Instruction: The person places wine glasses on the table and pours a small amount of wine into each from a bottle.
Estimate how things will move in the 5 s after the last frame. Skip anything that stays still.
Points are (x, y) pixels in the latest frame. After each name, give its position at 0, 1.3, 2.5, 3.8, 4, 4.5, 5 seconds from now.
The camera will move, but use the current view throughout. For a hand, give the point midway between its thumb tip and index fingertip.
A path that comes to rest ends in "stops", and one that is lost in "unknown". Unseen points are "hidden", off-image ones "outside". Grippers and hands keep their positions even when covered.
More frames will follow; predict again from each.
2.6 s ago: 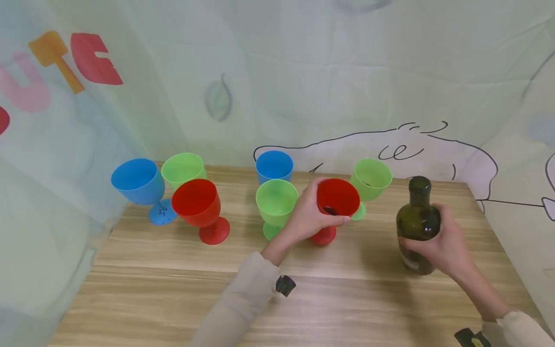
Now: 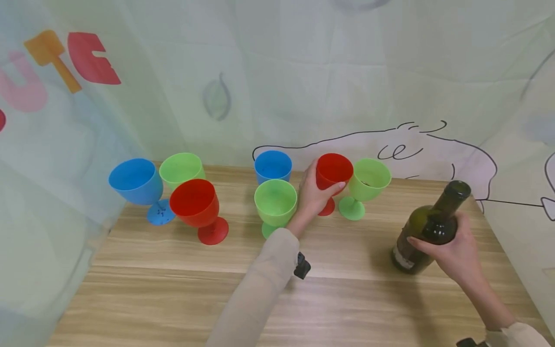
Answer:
left hand: (320, 170) (324, 178) (287, 190) (263, 197) stops

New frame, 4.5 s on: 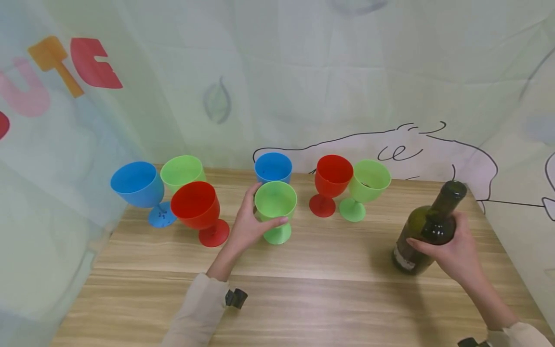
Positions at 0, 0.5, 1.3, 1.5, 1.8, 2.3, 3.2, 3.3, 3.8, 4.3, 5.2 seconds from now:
green plastic goblet: (276, 208) (278, 211) (300, 221) (306, 223) (313, 225) (316, 228) (323, 231) (323, 232) stops
dark green wine bottle: (428, 230) (427, 232) (419, 233) (418, 233) (416, 232) (415, 232) (413, 243) (415, 244) (421, 244) (428, 242) (433, 237)
left hand: (263, 199) (266, 200) (292, 212) (299, 216) (306, 220) (309, 222) (316, 226) (316, 228) (318, 233) stops
right hand: (415, 224) (415, 225) (406, 227) (405, 228) (403, 228) (401, 228) (388, 242) (388, 242) (390, 239) (393, 238) (394, 234)

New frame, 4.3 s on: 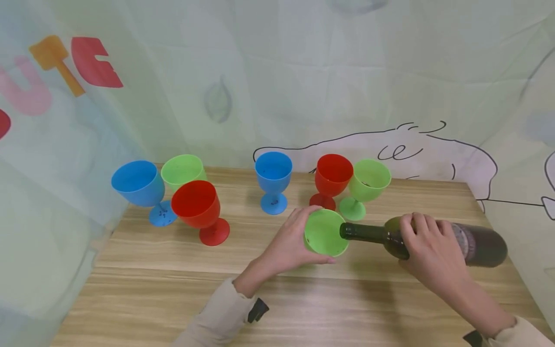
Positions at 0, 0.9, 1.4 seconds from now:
dark green wine bottle: (428, 241) (433, 237) (437, 229)

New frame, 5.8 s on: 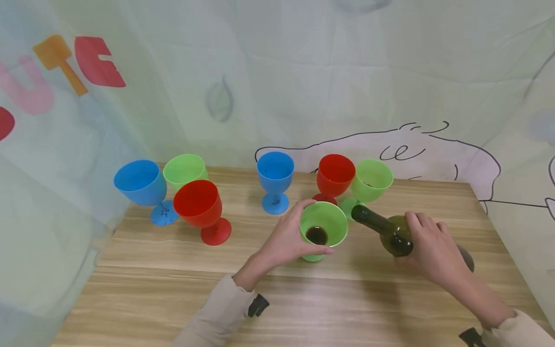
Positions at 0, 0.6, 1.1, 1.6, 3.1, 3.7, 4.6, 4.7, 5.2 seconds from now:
green plastic goblet: (322, 229) (316, 228) (315, 228) (318, 227) (337, 211) stops
dark green wine bottle: (414, 241) (424, 231) (430, 230) stops
left hand: (314, 222) (309, 222) (306, 221) (309, 219) (328, 201) (319, 196) (266, 165) stops
right hand: (388, 240) (406, 226) (414, 222) (417, 222) stops

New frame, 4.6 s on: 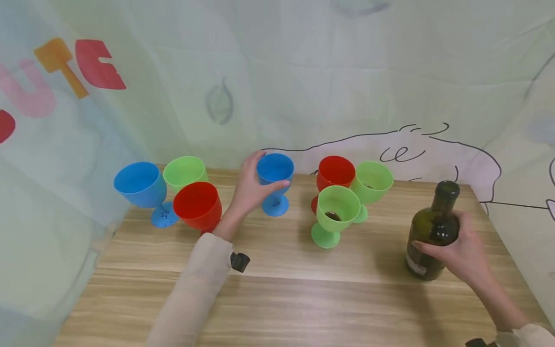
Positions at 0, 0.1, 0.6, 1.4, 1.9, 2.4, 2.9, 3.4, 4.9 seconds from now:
blue plastic goblet: (275, 179) (275, 179) (276, 180) (273, 186) (278, 195) (289, 210) (300, 226) (306, 236) hidden
dark green wine bottle: (433, 234) (433, 234) (432, 235) (431, 235) (430, 236) (425, 239) (417, 241) (418, 242) (431, 236)
left hand: (266, 166) (263, 168) (263, 166) (261, 173) (268, 182) (281, 199) (293, 218) (298, 228) unknown
right hand: (419, 226) (420, 226) (419, 227) (417, 228) (417, 228) (409, 234) (398, 236) (390, 235) (388, 229)

